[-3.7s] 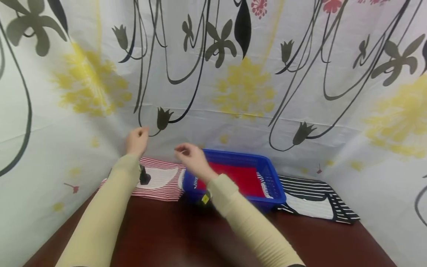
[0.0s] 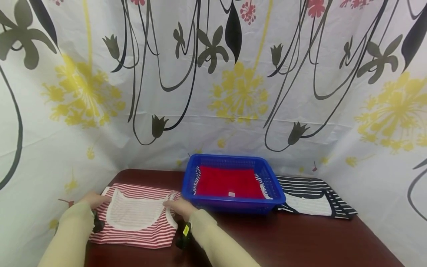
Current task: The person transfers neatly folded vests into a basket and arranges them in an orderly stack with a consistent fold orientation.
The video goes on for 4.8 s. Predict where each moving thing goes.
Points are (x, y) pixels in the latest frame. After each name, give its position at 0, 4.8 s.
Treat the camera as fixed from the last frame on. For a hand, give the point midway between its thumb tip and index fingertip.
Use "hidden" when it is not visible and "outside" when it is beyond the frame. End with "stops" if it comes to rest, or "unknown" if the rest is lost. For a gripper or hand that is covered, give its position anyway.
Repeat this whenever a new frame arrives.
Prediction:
red and white striped vest: (135, 216) (122, 194)
right hand: (169, 203) (162, 179)

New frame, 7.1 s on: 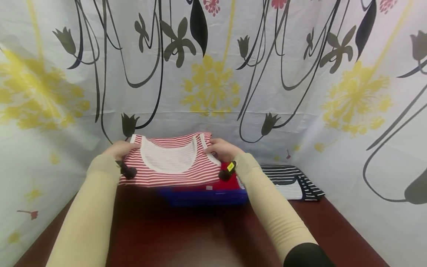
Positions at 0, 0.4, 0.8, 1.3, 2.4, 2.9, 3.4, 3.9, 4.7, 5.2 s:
red and white striped vest: (169, 161) (184, 159) (195, 160) (206, 162) (209, 170) (208, 171) (207, 171) (208, 174) stops
left hand: (142, 147) (157, 147) (168, 146) (180, 148) (183, 157) (182, 158) (183, 159) (185, 162) (185, 166) (183, 163)
right hand: (209, 146) (221, 146) (231, 147) (242, 150) (242, 158) (240, 159) (237, 162) (237, 165) (238, 167) (238, 170)

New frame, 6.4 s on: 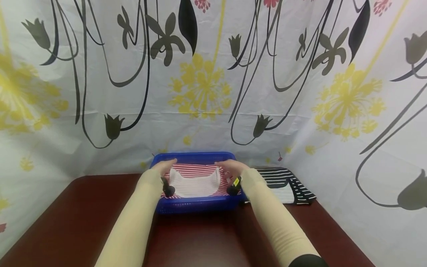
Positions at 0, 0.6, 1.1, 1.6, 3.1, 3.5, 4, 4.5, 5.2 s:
black and white striped vest: (281, 185) (281, 185) (281, 185) (281, 185) (274, 185) (275, 186) (281, 197) (289, 205) (295, 214)
left hand: (178, 163) (181, 164) (180, 193) (178, 195) (253, 185) (253, 186) unknown
right hand: (221, 165) (221, 166) (221, 176) (223, 177) (302, 188) (303, 190) (315, 198) (322, 202) (326, 209)

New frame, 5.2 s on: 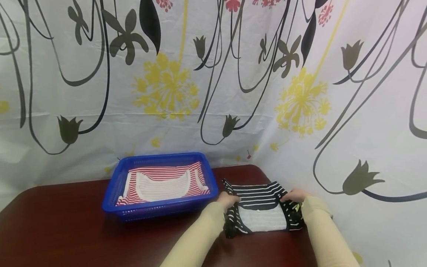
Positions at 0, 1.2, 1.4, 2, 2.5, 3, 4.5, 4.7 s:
black and white striped vest: (261, 208) (265, 205) (267, 205) (267, 201) (266, 193) (267, 189) (246, 179) (240, 178)
left hand: (238, 199) (243, 192) (243, 190) (242, 185) (242, 180) (243, 177) (222, 166) (216, 165)
right hand: (289, 201) (293, 197) (295, 196) (297, 194) (299, 187) (301, 182) (279, 172) (272, 171)

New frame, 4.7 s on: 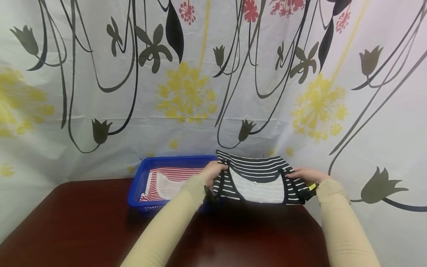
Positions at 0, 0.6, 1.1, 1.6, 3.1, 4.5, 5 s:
black and white striped vest: (256, 180) (235, 174) (219, 172) (200, 171) (183, 178) stops
left hand: (232, 167) (212, 163) (195, 161) (176, 162) (160, 169) (162, 170) (163, 172)
right hand: (288, 176) (267, 170) (251, 166) (231, 164) (216, 167) (215, 169) (216, 171)

